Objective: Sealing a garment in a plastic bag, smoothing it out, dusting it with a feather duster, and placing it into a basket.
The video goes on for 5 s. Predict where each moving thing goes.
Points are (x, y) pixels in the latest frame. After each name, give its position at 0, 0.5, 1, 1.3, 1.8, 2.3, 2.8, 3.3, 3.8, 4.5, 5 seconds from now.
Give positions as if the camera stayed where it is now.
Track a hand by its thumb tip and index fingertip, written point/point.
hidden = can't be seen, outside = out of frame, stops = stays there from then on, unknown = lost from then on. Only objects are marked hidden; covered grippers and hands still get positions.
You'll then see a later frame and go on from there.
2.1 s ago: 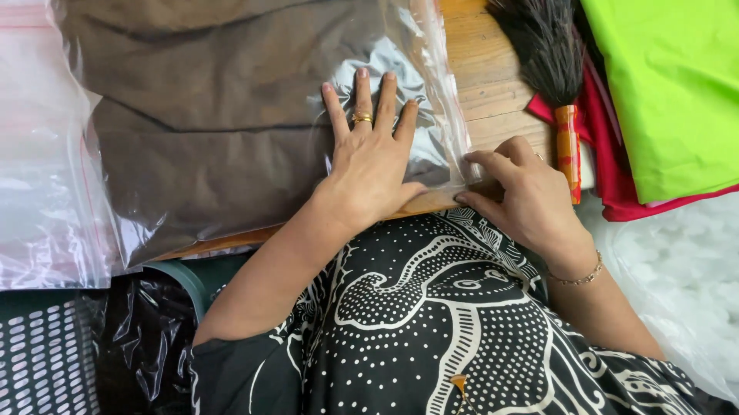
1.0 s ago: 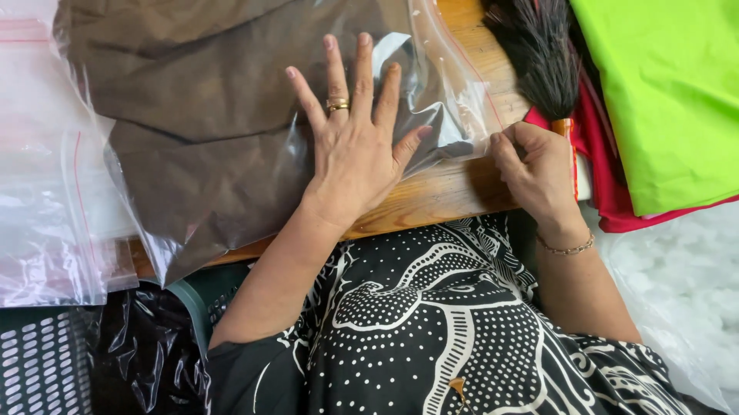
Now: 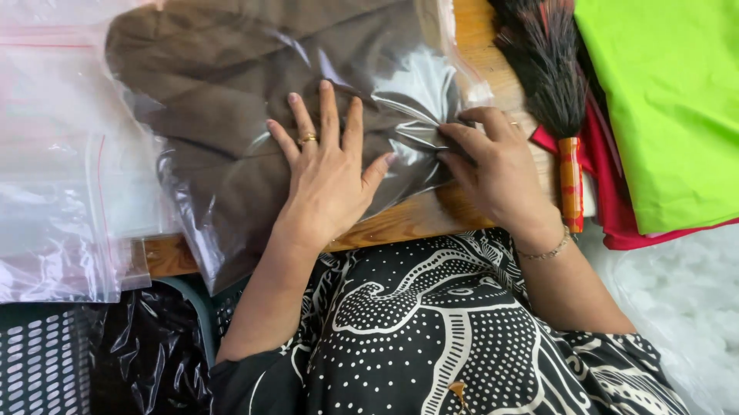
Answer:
brown garment in clear zip bag: (294, 115) (357, 109) (361, 103) (364, 100) (360, 96) (371, 91) (366, 97) (362, 105) (359, 90) (371, 80) (444, 82)
feather duster with orange handle: (552, 75) (549, 67) (337, 167) (556, 27) (544, 42) (528, 57) (458, 80) (434, 97) (481, 82) (490, 184) (517, 188)
left hand: (392, 155)/(355, 98) (428, 162)/(406, 111) (351, 157)/(314, 111) (363, 152)/(310, 100) (363, 148)/(311, 98) (366, 150)/(313, 99) (365, 151)/(312, 101) (370, 151)/(317, 107) (354, 96)/(311, 45) (303, 47)/(312, 43) (345, 149)/(343, 171)
right hand: (442, 152)/(444, 124) (570, 142)/(582, 116) (470, 199)/(426, 154) (605, 114)/(611, 67) (590, 125)/(589, 89) (579, 140)/(573, 107) (536, 154)/(526, 124) (521, 159)/(510, 131) (546, 159)/(544, 120) (595, 243)/(584, 217) (584, 187)/(594, 219)

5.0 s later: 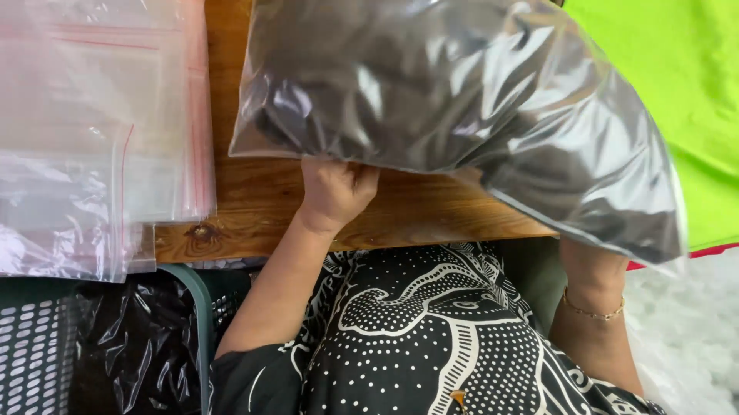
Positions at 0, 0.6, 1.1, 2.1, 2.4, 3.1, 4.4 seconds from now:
brown garment in clear zip bag: (462, 98) (379, 122) (378, 88) (408, 98) (404, 105) (405, 101) (411, 107)
feather duster with orange handle: (527, 201) (562, 206) (695, 98) (373, 155) (511, 47) (339, 170) (411, 136)
left hand: (365, 154)/(360, 175) (398, 200)/(383, 145) (437, 133)/(389, 79) (410, 169)/(383, 131) (415, 165)/(377, 110) (363, 186)/(278, 116) (389, 148)/(344, 103)
right hand: (587, 208)/(596, 238) (608, 241)/(596, 210) (674, 211)/(689, 159) (493, 195)/(462, 160) (565, 152)/(548, 119) (454, 219)/(420, 179) (513, 209)/(485, 170)

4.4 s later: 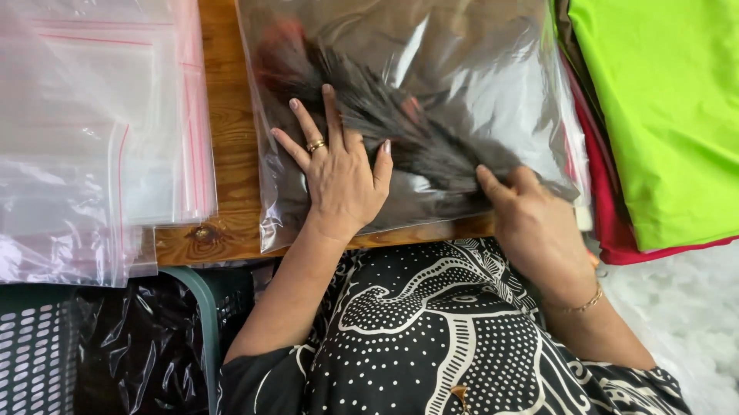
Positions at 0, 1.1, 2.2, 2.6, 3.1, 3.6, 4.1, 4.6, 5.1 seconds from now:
brown garment in clear zip bag: (410, 104) (400, 104) (385, 123) (393, 121) (395, 119) (394, 121) (390, 123) (393, 120) (386, 115)
feather duster with orange handle: (410, 133) (387, 136) (483, 89) (512, 68) (414, 117) (385, 140) (498, 65) (554, 58) (526, 145)
left hand: (389, 145)/(343, 100) (394, 156)/(355, 102) (387, 154)/(341, 104) (382, 158)/(337, 107) (387, 162)/(340, 123) (393, 163)/(340, 146) (379, 156)/(349, 107) (388, 146)/(373, 114) (365, 29)/outside
right hand: (513, 204)/(484, 166) (495, 202)/(472, 161) (533, 201)/(521, 159) (569, 151)/(557, 139) (518, 181)/(493, 143) (497, 199)/(470, 158) (556, 159)/(545, 128) (591, 144)/(585, 121) (651, 214)/(659, 182)

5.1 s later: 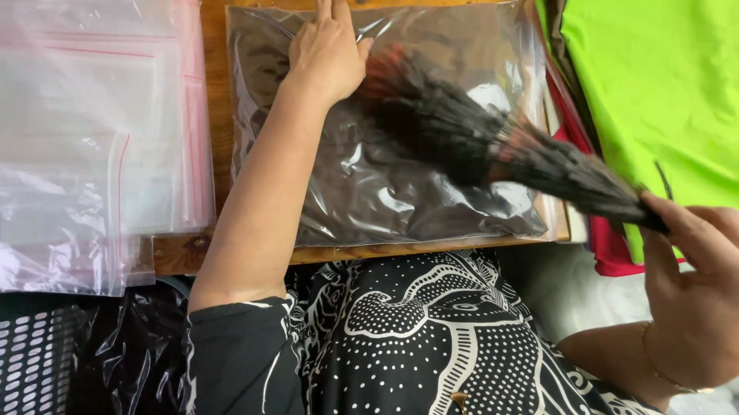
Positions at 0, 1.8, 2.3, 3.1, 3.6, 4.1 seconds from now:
brown garment in clear zip bag: (387, 124) (408, 108) (404, 111) (408, 115) stops
feather duster with orange handle: (525, 156) hidden (564, 65) (373, 110) (430, 106) (409, 136)
left hand: (367, 41)/outside (406, 168)/(366, 116) (391, 141)/(355, 87) (399, 151)/(374, 121) (391, 150)/(352, 142) (378, 150)/(344, 111)

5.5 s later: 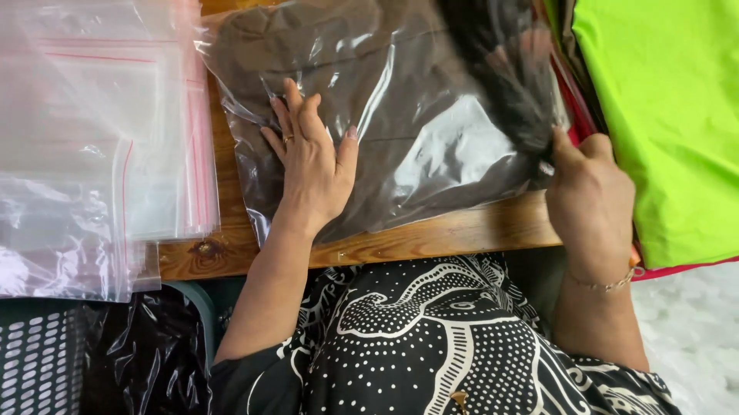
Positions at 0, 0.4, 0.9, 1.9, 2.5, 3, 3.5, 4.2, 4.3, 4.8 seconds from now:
brown garment in clear zip bag: (387, 106) (380, 115) (380, 126) (387, 151) (400, 121) (401, 120) stops
feather duster with orange handle: (516, 71) (513, 70) (513, 85) (490, 96) (510, 79) (501, 100) (500, 98) (505, 104) (462, 133) (485, 114)
left hand: (350, 132)/(320, 98) (369, 167)/(341, 124) (375, 221)/(347, 140) (378, 165)/(323, 113) (384, 190)/(343, 141) (389, 184)/(347, 136) (389, 176)/(348, 128) (389, 175)/(348, 129) (386, 178)/(347, 139) (389, 178)/(350, 134)
right hand: (555, 164)/(547, 134) (557, 155)/(552, 133) (558, 170)/(551, 141) (566, 180)/(547, 142) (562, 170)/(543, 136) (565, 173)/(545, 144) (557, 171)/(539, 143) (555, 189)/(541, 157) (529, 210)/(510, 180) (533, 193)/(516, 166)

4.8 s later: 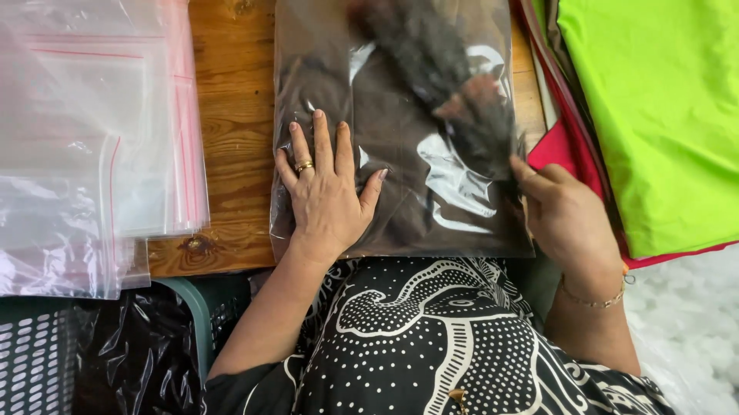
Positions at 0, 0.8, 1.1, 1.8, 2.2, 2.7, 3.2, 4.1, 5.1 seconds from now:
brown garment in clear zip bag: (395, 111) (390, 129) (391, 128) (392, 129) (394, 130) (392, 133) (397, 131) (352, 132) (370, 126)
feather duster with orange handle: (476, 110) (475, 98) (469, 92) (420, 121) (375, 134) (470, 88) (541, 80) (524, 99) (524, 99)
left hand: (380, 174)/(341, 130) (381, 113)/(337, 56) (389, 123)/(346, 65) (375, 125)/(362, 90) (361, 151)/(366, 150) (384, 129)/(345, 94) (323, 84)/(266, 65) (381, 177)/(352, 117) (409, 169)/(386, 114)
right hand: (523, 188)/(507, 161) (543, 168)/(525, 137) (527, 169)/(513, 139) (506, 179)/(485, 146) (476, 186)/(446, 154) (531, 179)/(516, 141) (581, 152)/(578, 139) (429, 197)/(431, 141) (403, 176)/(414, 121)

